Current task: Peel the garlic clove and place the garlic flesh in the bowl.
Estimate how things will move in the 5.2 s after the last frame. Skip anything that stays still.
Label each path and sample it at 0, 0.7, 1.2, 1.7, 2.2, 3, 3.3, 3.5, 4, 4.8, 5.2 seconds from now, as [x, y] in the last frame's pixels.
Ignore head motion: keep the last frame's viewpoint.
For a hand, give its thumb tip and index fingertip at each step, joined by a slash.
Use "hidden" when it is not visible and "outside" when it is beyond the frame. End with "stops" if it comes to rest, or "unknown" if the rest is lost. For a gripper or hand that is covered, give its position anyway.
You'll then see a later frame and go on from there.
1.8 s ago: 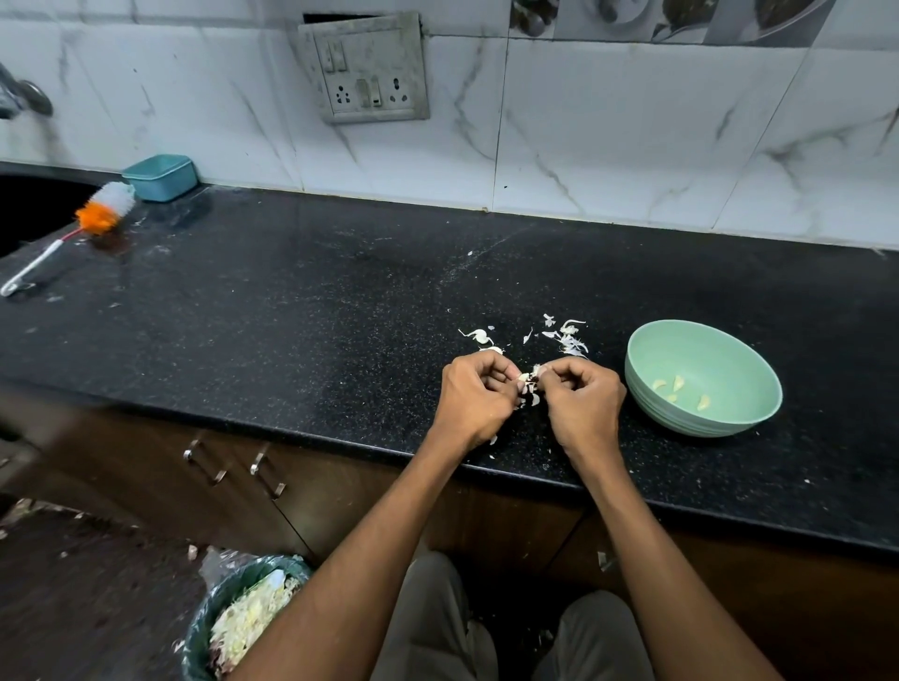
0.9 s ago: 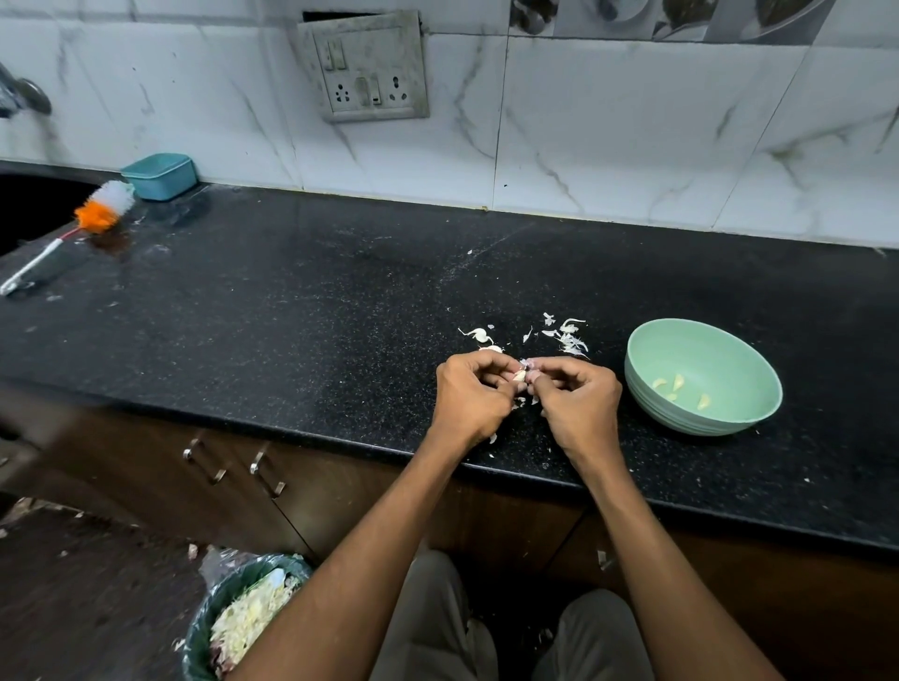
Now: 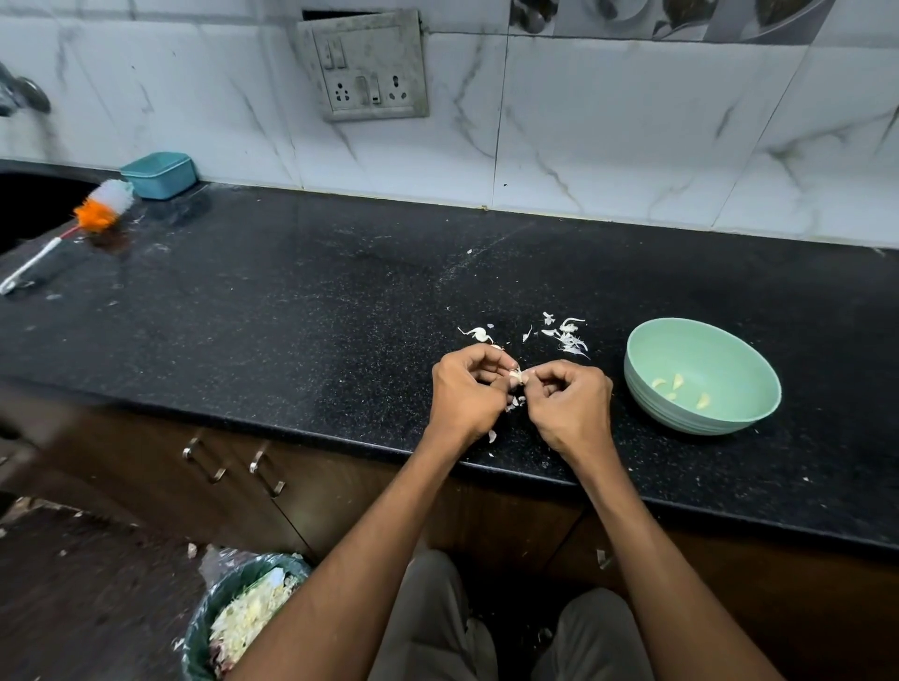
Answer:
small garlic clove: [515, 375] [516, 377] [510, 372] [508, 373] [507, 371] [510, 369] [503, 364] [522, 360] [640, 339] [691, 409] [691, 409]
left hand: [508, 381]/[510, 372] [506, 381]/[511, 377] [508, 376]/[510, 369] [507, 379]/[521, 372] [501, 363]/[515, 377] [497, 360]/[509, 341] [491, 360]/[500, 339] [511, 348]/[516, 325] [627, 345]/[662, 310] [563, 385]/[574, 332] [557, 360]/[570, 344]
right hand: [529, 378]/[521, 379] [532, 377]/[527, 381] [536, 370]/[529, 378] [549, 382]/[533, 360] [545, 360]/[537, 380] [524, 376]/[518, 364] [528, 378]/[522, 369] [536, 379]/[527, 370] [546, 376]/[543, 380] [587, 339]/[554, 347] [549, 324]/[530, 317]

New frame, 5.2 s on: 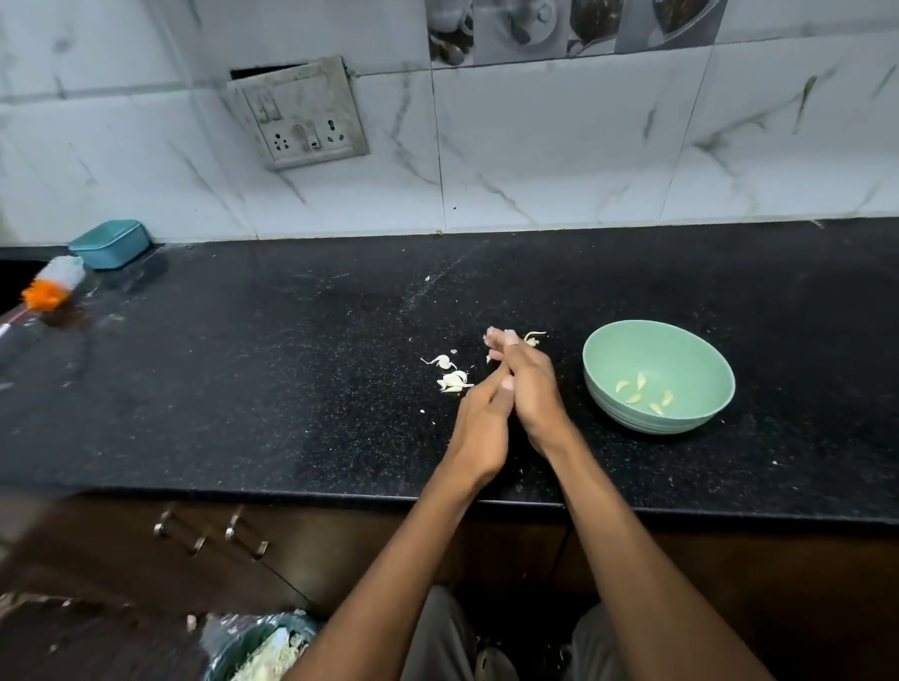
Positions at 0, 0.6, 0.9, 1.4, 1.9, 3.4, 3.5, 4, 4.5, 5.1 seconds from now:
bunch of unpeeled garlic cloves: [452, 379] [452, 379] [452, 379] [452, 379] [452, 379] [432, 369] [434, 370] [453, 387] [465, 395] hidden
papery garlic skin scraps: [479, 421] [479, 421] [479, 421] [487, 406] [517, 372] [520, 354] stops
left hand: [513, 380]/[526, 361] [488, 308]/[514, 310] [468, 340]/[490, 335] [418, 359]/[435, 344] [439, 381]/[443, 356] [409, 383]/[407, 365] [409, 383]/[405, 365] [414, 383]/[410, 365] [445, 389]/[446, 369] [476, 395]/[481, 386]
right hand: [505, 344]/[487, 338] [501, 336]/[496, 322] [494, 367]/[499, 376] [420, 490]/[433, 430] [467, 430]/[476, 376] [434, 361]/[431, 352] [438, 362]/[433, 358] [449, 381]/[442, 376] [488, 391]/[482, 379] [494, 395]/[486, 380]

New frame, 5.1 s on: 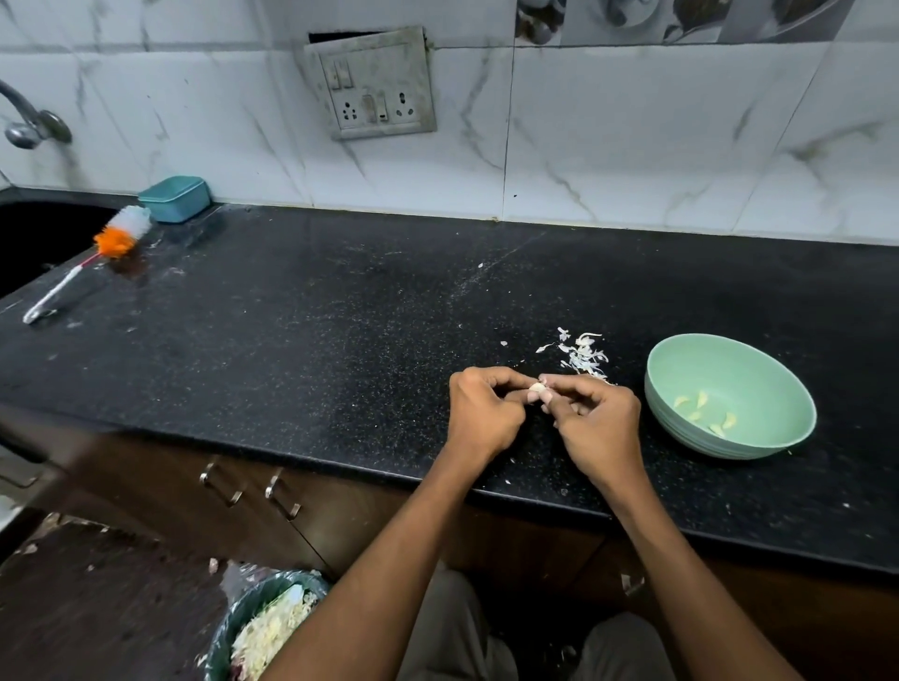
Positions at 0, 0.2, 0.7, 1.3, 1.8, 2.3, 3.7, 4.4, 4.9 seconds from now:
left hand: [528, 392]/[536, 383] [529, 390]/[537, 382] [528, 405]/[538, 403] [533, 394]/[542, 393] [527, 381]/[538, 379] [531, 387]/[541, 383] [524, 390]/[534, 393] stops
right hand: [547, 395]/[542, 378] [549, 392]/[541, 387] [543, 403]/[537, 402] [545, 397]/[539, 399] [545, 389]/[544, 386] [545, 394]/[544, 387] [536, 397]/[535, 387] [538, 399]/[540, 400] [540, 405]/[540, 403]

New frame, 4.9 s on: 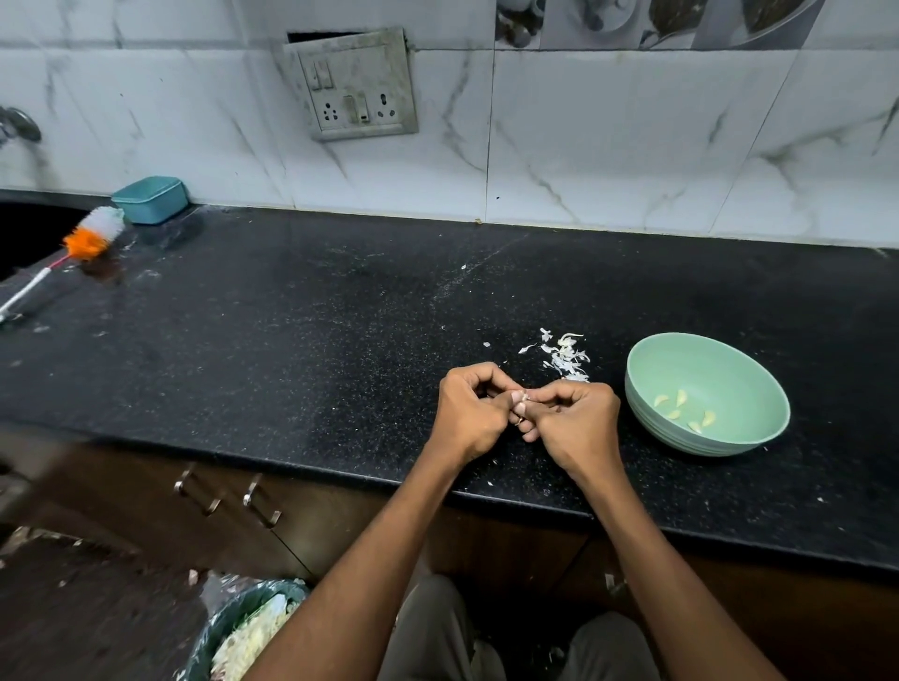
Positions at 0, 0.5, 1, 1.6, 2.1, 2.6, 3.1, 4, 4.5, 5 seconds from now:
small garlic clove: [521, 399] [521, 404] [519, 392] [534, 380] [528, 385] [519, 387] [523, 395] [529, 389] [532, 390] [518, 388]
left hand: [513, 394]/[516, 398] [508, 397]/[509, 405] [506, 385]/[509, 391] [498, 384]/[505, 387] [520, 394]/[522, 388] [505, 391]/[514, 391] [500, 401]/[516, 399] [515, 406]/[530, 393] [527, 390]/[532, 387] [506, 383]/[520, 381]
right hand: [521, 406]/[522, 404] [517, 407]/[521, 407] [514, 400]/[517, 391] [532, 383]/[530, 366] [527, 387]/[529, 373] [529, 388]/[522, 387] [532, 396]/[527, 395] [535, 390]/[532, 387] stops

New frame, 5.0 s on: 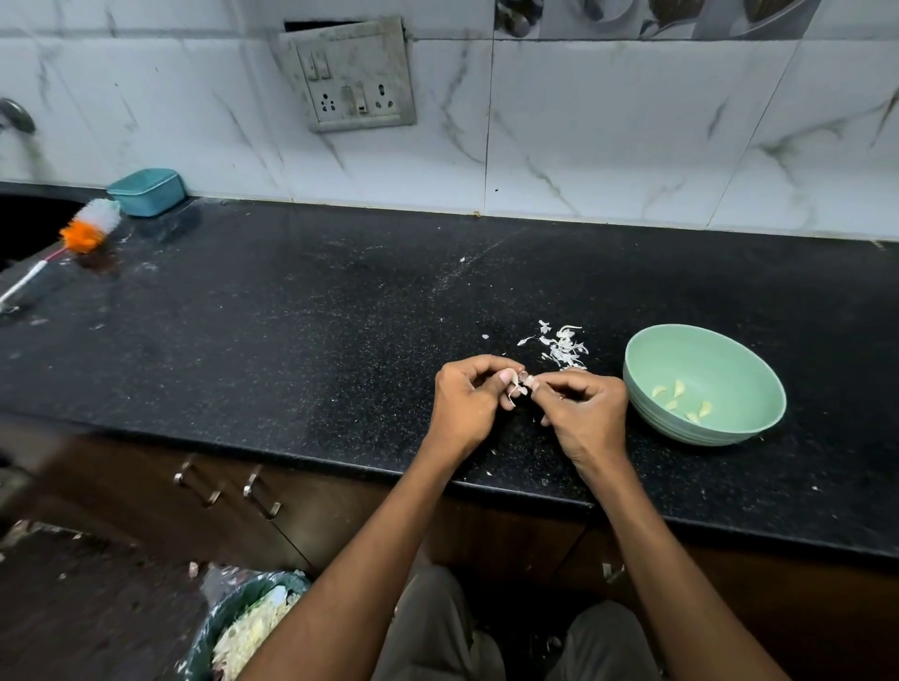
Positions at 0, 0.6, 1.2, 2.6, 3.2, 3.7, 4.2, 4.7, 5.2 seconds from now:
left hand: [505, 374]/[519, 372] [504, 367]/[512, 359] [513, 379]/[522, 370] [508, 375]/[521, 368] [515, 384]/[515, 376] [513, 387]/[522, 375] [507, 392]/[523, 386] [518, 384]/[521, 373] [511, 378]/[522, 364]
right hand: [528, 381]/[528, 379] [531, 380]/[534, 381] [526, 389]/[524, 399] [550, 373]/[546, 364] [544, 374]/[537, 364] [531, 383]/[523, 380] [534, 387]/[526, 386] [539, 382]/[534, 377] [547, 374]/[548, 397]

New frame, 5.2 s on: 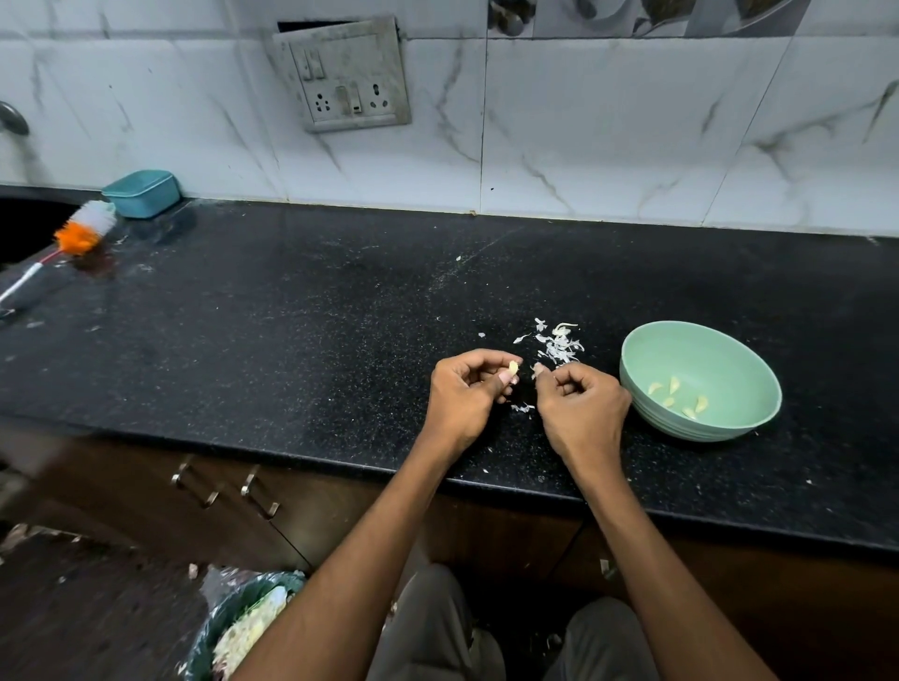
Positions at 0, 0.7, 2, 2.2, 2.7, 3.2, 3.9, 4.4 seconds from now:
small garlic clove: [513, 368] [521, 380] [521, 380] [516, 376] [518, 378] [523, 379] [524, 383] [526, 390]
left hand: [507, 376]/[518, 362] [511, 380]/[518, 378] [514, 382]/[519, 378] [508, 376]/[514, 373] [514, 380]/[516, 374] [515, 379]/[519, 372] [511, 383]/[521, 376] [511, 389]/[522, 387]
right hand: [543, 372]/[544, 394] [533, 379]/[525, 376] [530, 382]/[522, 371] [537, 378]/[533, 370] [535, 383]/[534, 380] [529, 379]/[523, 381] [531, 382]/[523, 385] [530, 390]/[523, 389]

